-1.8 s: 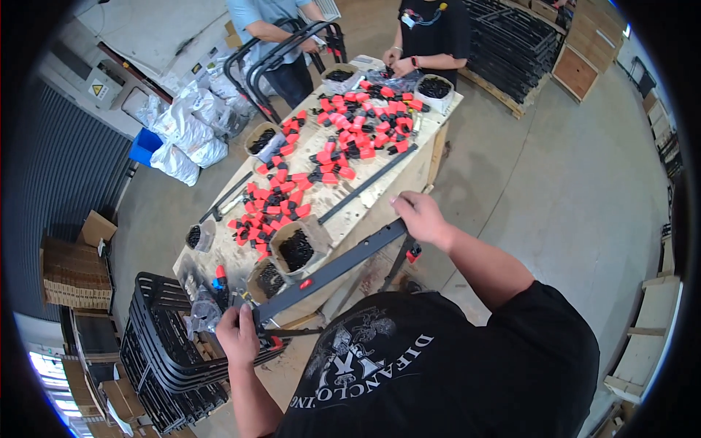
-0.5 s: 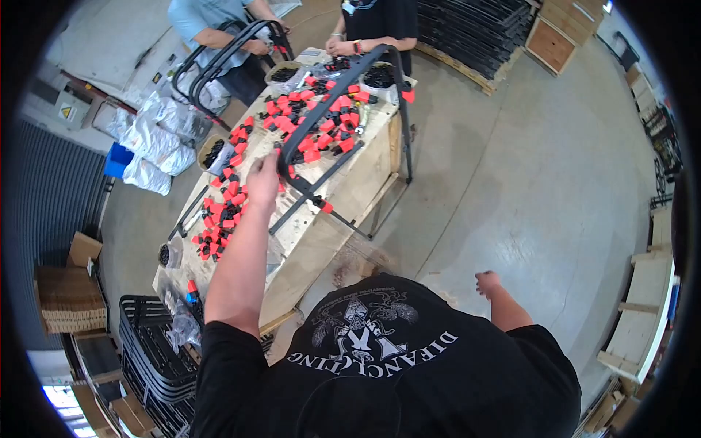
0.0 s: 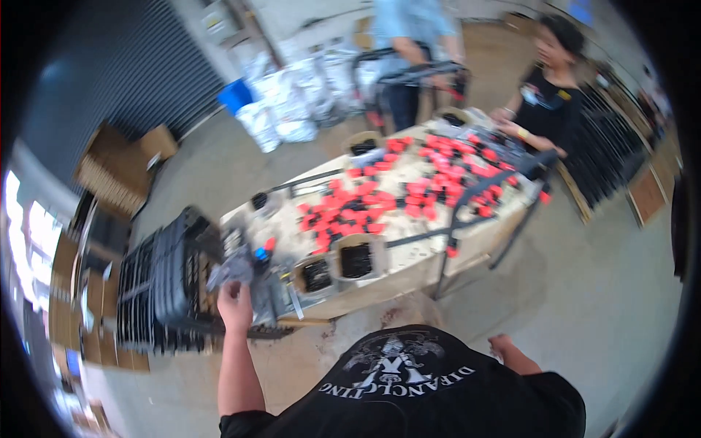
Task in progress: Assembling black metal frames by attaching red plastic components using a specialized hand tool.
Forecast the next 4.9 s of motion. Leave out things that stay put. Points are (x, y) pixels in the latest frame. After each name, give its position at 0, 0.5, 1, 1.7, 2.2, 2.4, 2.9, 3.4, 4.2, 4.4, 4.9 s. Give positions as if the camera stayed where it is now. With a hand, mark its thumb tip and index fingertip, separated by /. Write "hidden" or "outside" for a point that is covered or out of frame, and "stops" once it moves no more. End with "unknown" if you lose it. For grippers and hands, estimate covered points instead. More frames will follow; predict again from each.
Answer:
black U-shaped metal frame: hidden (164, 273) (149, 293) (192, 365) (250, 399) (244, 415) (248, 434) (283, 384) (322, 326) (312, 313) (318, 271)
left hand: (248, 288)/(245, 288) (164, 308)/(168, 312) (156, 320)/(162, 325) (240, 360)/(247, 367) (280, 358)/(288, 359) (264, 373)/(274, 370) (274, 410)/(274, 400) outside (222, 345)/(232, 350) (218, 329)/(227, 335) (223, 291)/(232, 299)
right hand: (495, 342)/(498, 345) (404, 337)/(410, 335) (450, 361)/(457, 359) (404, 330)/(411, 331) (312, 374)/(289, 353) (297, 385)/(269, 369) (281, 412)/(264, 406) (318, 352)/(314, 341) (379, 305)/(391, 299) (365, 297)/(376, 291) (362, 256)/(367, 248)

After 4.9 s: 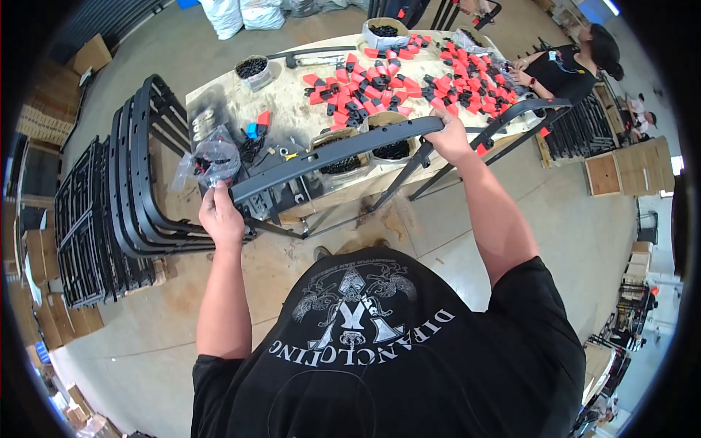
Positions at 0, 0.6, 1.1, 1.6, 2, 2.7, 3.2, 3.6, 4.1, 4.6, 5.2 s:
handful of black bolts: hidden hidden hidden (385, 157) (398, 178) (457, 231) (456, 242) (449, 229) (434, 222) (455, 241) (421, 213)
left hand: (218, 182)/(229, 194) (205, 193)/(217, 200) (204, 195)/(217, 202) (207, 194)/(219, 201) (236, 221)/(222, 215) (351, 164)/(348, 157) (340, 173)/(340, 168) (335, 169)/(335, 166) (343, 168)/(340, 167) (343, 166)/(342, 164) (337, 150)/(332, 148)
right hand: (421, 135)/(427, 127) (376, 152)/(376, 146) (372, 152)/(370, 151) (385, 143)/(380, 143) (396, 166)/(393, 170) (454, 218)/(454, 222) (454, 230)/(455, 233) (444, 216)/(445, 219) (430, 207)/(431, 210) (452, 231)/(453, 233) (416, 197)/(416, 203)

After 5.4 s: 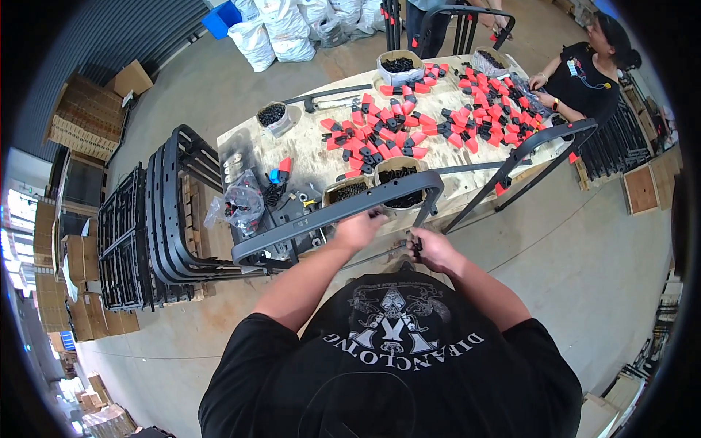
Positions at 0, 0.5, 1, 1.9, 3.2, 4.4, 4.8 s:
black U-shaped metal frame: (334, 212) (342, 221) (343, 242) (338, 236) (336, 203) stops
red and black plastic latch: hidden hidden hidden hidden (382, 246) (434, 236) (422, 228)
handful of black bolts: (416, 246) (443, 247) (487, 269) (483, 264) (405, 262) hidden (439, 241)
left hand: (386, 221)/(380, 211) (366, 169)/(355, 167) (361, 155)/(339, 149) (363, 158)/(354, 151) (386, 244)/(383, 241) (440, 247)/(437, 228) (432, 236)/(423, 228)
right hand: (413, 230)/(410, 239) (440, 231)/(441, 243) (484, 254)/(484, 262) (480, 251)/(480, 258) (396, 246)/(396, 250) (435, 223)/(428, 225) (432, 227)/(428, 235)

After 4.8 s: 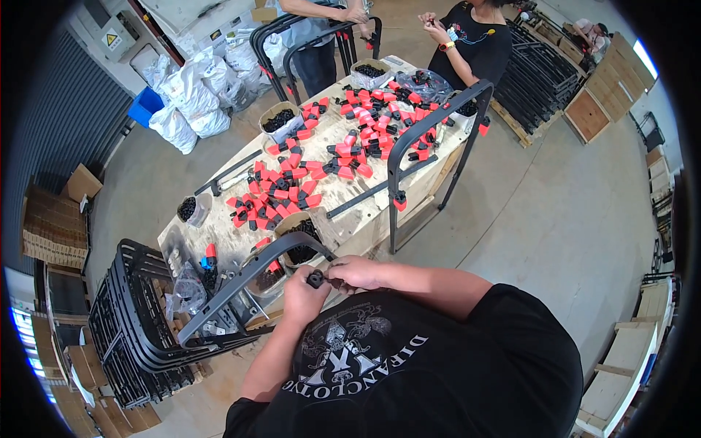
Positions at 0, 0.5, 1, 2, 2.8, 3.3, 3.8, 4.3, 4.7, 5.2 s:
red and black plastic latch: (315, 279) (327, 289) (342, 274) (339, 269) hidden hidden hidden hidden (334, 259) (333, 261)
handful of black bolts: (341, 284) (367, 270) (358, 264) hidden (337, 273) (340, 275) (342, 274) (350, 273) hidden hidden
left hand: (327, 284)/(317, 278) (328, 276)/(331, 279) (344, 267)/(347, 263) (336, 269)/(338, 266) (342, 281)/(336, 262) (345, 280)/(340, 266) (344, 280)/(339, 272) (335, 272)/(331, 266) (313, 259)/(319, 268) (321, 258)/(330, 267)
right hand: (328, 274)/(328, 282) (355, 259)/(356, 267) (347, 252)/(349, 260) (329, 249)/(338, 262) (342, 234)/(329, 264) (339, 243)/(329, 264) (330, 258)/(327, 275) (334, 263)/(336, 271) (332, 250)/(337, 246) (334, 257)/(338, 251)

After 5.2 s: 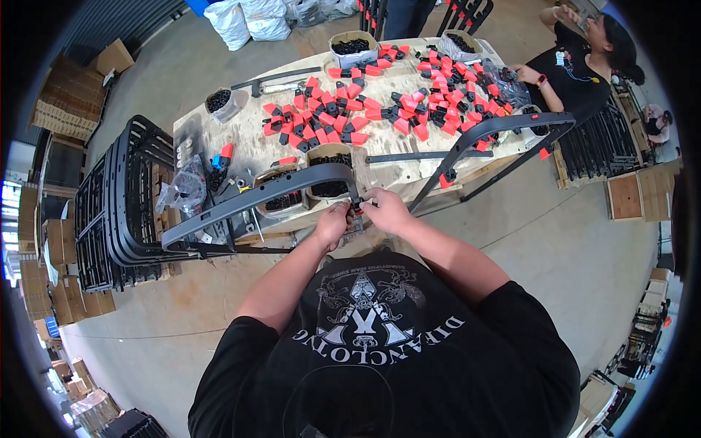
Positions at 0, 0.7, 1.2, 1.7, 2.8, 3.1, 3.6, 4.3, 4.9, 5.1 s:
red and black plastic latch: (294, 194) (294, 194) (294, 194) (294, 194) (294, 194) (300, 208) (312, 233) (331, 272) (260, 279) (239, 280)
left hand: (346, 200)/(351, 213) (348, 201)/(348, 209) (350, 203)/(351, 211) (350, 207)/(348, 205) (348, 201)/(348, 210) (313, 184)/(307, 180) (296, 182)/(293, 172) (323, 263)/(316, 264) (259, 285)/(259, 276) (231, 286)/(233, 279)
right hand: (362, 205)/(367, 200) (362, 205)/(367, 200) (362, 205)/(367, 202) (362, 205)/(367, 201) (362, 205)/(369, 202) (373, 209)/(377, 205) (411, 267)/(413, 267) (319, 272)/(323, 265) (257, 261)/(245, 270) (240, 265)/(234, 272)

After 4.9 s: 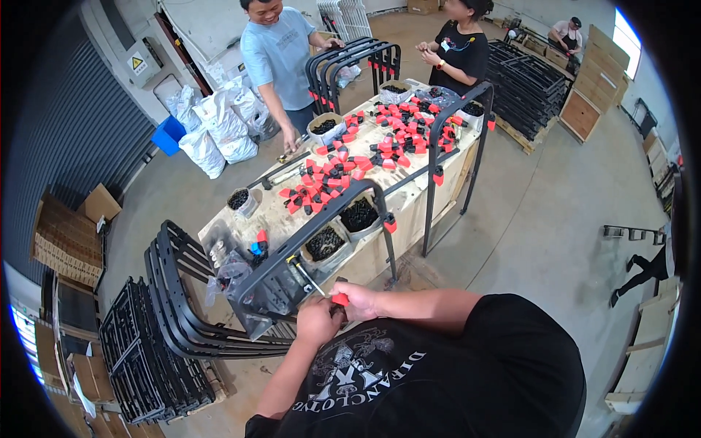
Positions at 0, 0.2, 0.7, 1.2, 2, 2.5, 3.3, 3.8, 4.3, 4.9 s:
red and black plastic latch: (340, 301) (321, 316) (302, 330) (288, 326) (289, 327) (282, 321) stops
left hand: (339, 313)/(336, 307) (313, 326)/(312, 319) (282, 340)/(284, 341) (272, 328)/(276, 329) (272, 321)/(276, 327) (279, 333)/(275, 325) (283, 333)/(278, 327) (275, 324)/(274, 328) stops
right hand: (331, 289)/(322, 304) (315, 305)/(311, 316) (296, 337)/(302, 334) (284, 339)/(288, 326) (283, 333)/(288, 328) (286, 312)/(290, 317) (286, 325)/(287, 328) (284, 318)/(284, 316) (281, 312)/(287, 320) (280, 311)/(286, 317)

